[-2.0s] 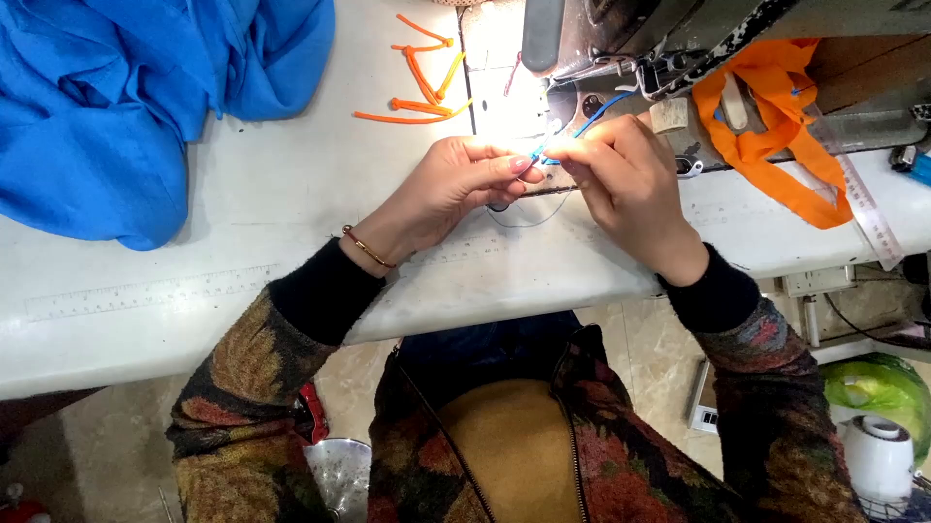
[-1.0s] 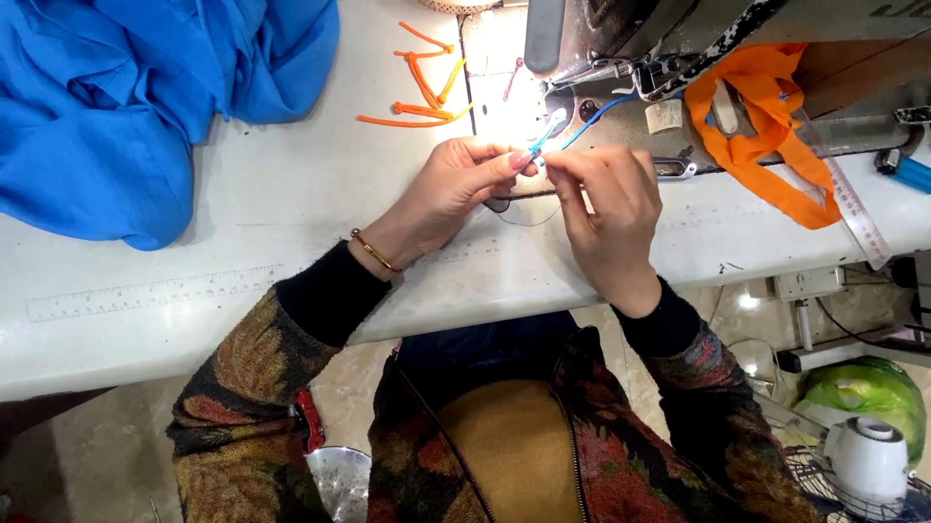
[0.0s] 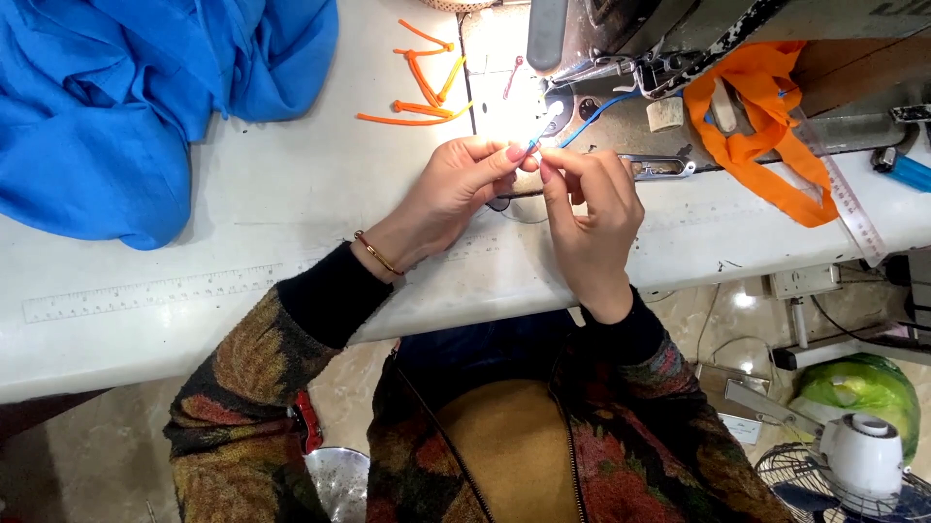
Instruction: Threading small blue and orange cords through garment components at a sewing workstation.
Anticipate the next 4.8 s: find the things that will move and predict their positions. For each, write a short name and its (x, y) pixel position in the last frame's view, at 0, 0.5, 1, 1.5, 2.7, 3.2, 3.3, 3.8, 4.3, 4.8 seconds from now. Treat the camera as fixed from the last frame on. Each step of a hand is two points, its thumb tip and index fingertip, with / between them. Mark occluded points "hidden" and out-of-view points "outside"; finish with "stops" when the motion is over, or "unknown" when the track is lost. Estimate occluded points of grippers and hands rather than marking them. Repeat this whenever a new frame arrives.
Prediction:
small knotted blue cord: (534, 144) (534, 142) (551, 168) (542, 184) (532, 142) stops
left hand: (528, 145)/(540, 157) (524, 149)/(531, 156) (540, 179)/(551, 182) (539, 183)/(553, 193) (515, 149)/(519, 167) stops
right hand: (546, 161)/(541, 149) (539, 168)/(532, 159) (546, 175)/(551, 177) (543, 182)/(543, 185) (554, 147)/(554, 153) stops

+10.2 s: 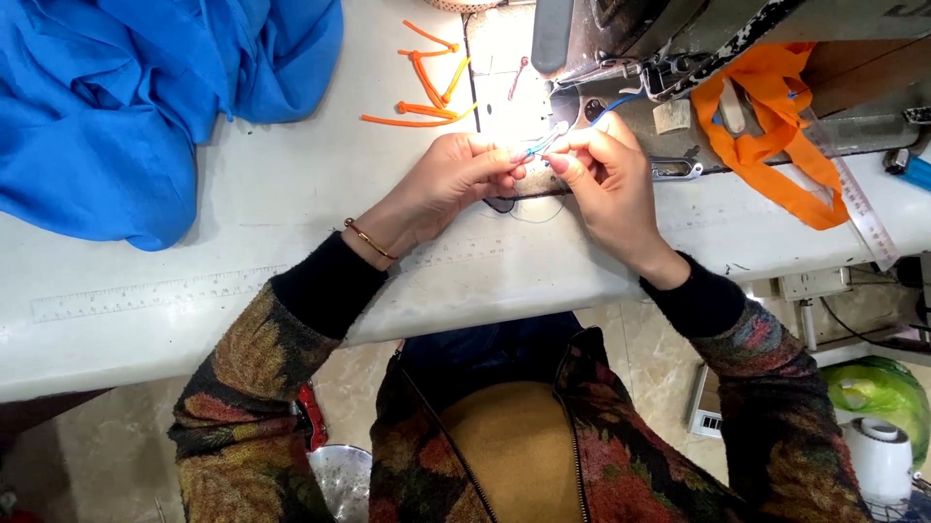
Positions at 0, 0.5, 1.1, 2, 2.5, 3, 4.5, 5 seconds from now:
small knotted blue cord: (534, 148) (536, 149) (537, 148) (538, 148) (548, 153) (555, 169) stops
hand sewing needle with thread: (543, 154) (544, 156) (543, 154) (543, 155) (565, 151) (577, 184) (539, 193) (584, 170)
left hand: (520, 152)/(528, 171) (521, 153)/(529, 171) (521, 156)/(528, 172) (524, 153)/(530, 173) (528, 164)/(534, 178) (534, 177)/(538, 184) stops
right hand: (550, 153)/(553, 153) (557, 151)/(547, 154) (547, 153)/(547, 153) (543, 152)/(552, 162) (565, 151)/(573, 148) (584, 206)/(584, 202) (546, 192)/(547, 194) (599, 179)/(592, 177)

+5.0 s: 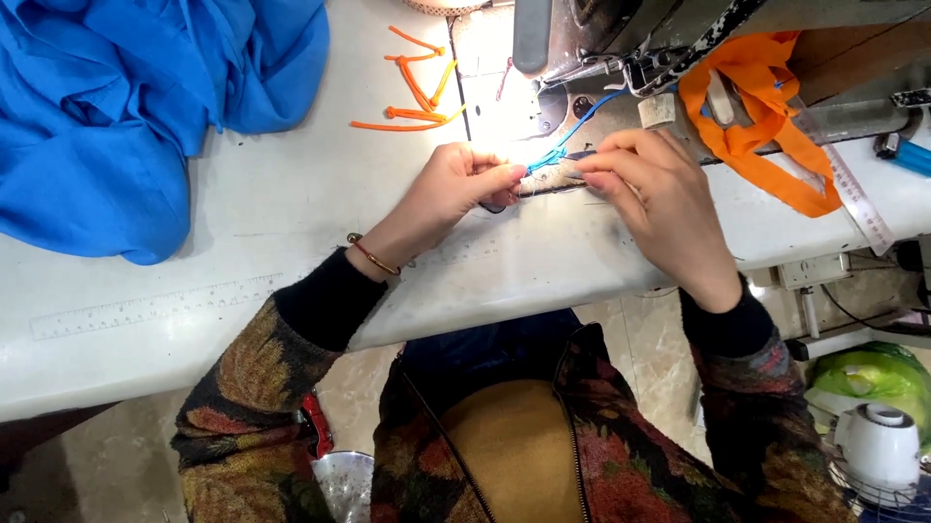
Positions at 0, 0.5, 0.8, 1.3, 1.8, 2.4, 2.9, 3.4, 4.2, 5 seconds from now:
hand sewing needle with thread: (573, 167) (545, 176) (592, 150) (618, 148) hidden hidden hidden (661, 164) hidden (574, 191)
left hand: (519, 173)/(525, 181) (521, 174)/(528, 181) (522, 173)/(528, 181) (521, 176)/(527, 184) (525, 174)/(532, 187) (529, 178)/(534, 178) (531, 175)/(536, 175) (519, 163)/(515, 180) (513, 157)/(513, 170) (521, 157)/(532, 148)
right hand: (589, 175)/(582, 173) (549, 180)/(556, 182) (596, 151)/(598, 158) (634, 133)/(639, 142) (579, 156)/(571, 125) (538, 170)/(540, 167) (534, 189)/(544, 153) (669, 181)/(668, 158) unknown

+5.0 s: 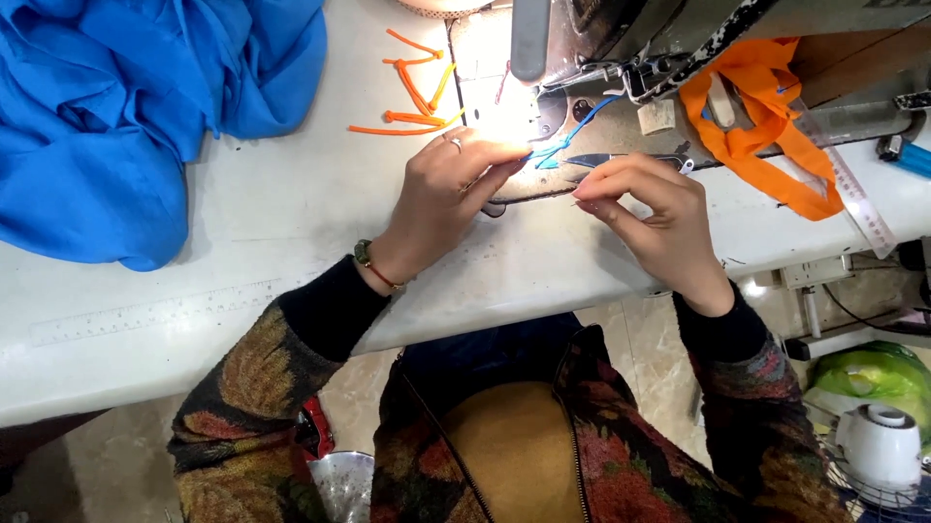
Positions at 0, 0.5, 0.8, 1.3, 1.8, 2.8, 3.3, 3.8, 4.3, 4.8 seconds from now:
small knotted blue cord: (545, 150) (555, 156) (554, 170) (544, 164) (538, 162) (539, 164) (537, 165) (539, 169) (537, 174) (538, 163)
hand sewing needle with thread: (572, 195) (588, 174) (579, 172) (565, 169) (549, 166) (548, 170) (545, 170) (546, 173) (545, 177) (564, 164)
left hand: (518, 161)/(530, 152) (524, 179)/(536, 169) (532, 184)/(538, 174) (523, 171)/(529, 170) (520, 161)/(527, 167) (523, 163)/(529, 167) (522, 164)/(529, 169) (527, 166)/(537, 174) (529, 172)/(539, 180) (521, 161)/(531, 171)
right hand: (579, 194)/(577, 193) (596, 181)/(594, 164) (562, 170)/(566, 142) (572, 158)/(574, 136) (562, 167)/(556, 167) (562, 170)/(553, 170) (559, 170)/(552, 171) (561, 173)/(554, 171) (555, 177)/(550, 176) (574, 161)/(568, 156)

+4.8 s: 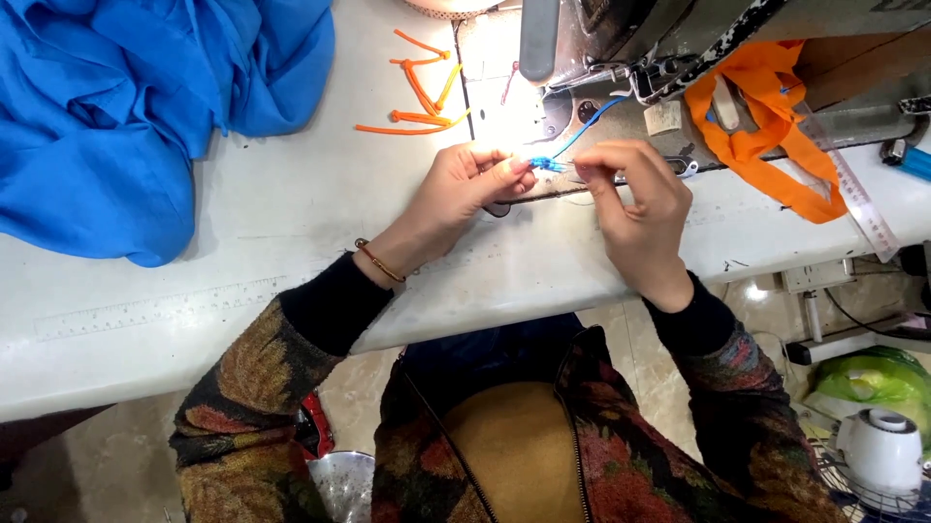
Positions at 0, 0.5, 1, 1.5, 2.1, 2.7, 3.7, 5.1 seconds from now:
small knotted blue cord: (543, 163) (545, 173) (540, 163) (535, 152) (545, 158) (554, 167) (533, 142) (522, 134)
hand sewing needle with thread: (569, 163) (550, 178) (544, 197) (537, 218) hidden hidden (563, 173) (578, 212)
left hand: (526, 160)/(536, 170) (533, 168)/(542, 176) (536, 177)/(539, 176) (516, 155)/(515, 159) (521, 162)/(522, 162) (528, 168)/(531, 169) (507, 147)/(506, 156) (492, 134)/(498, 141)
right hand: (579, 160)/(573, 155) (561, 164)/(562, 168) (524, 176)/(526, 172) (551, 304)/(559, 305) (586, 180)/(592, 140) (606, 139)/(597, 153) (579, 169)/(578, 187) (589, 229)/(624, 267)

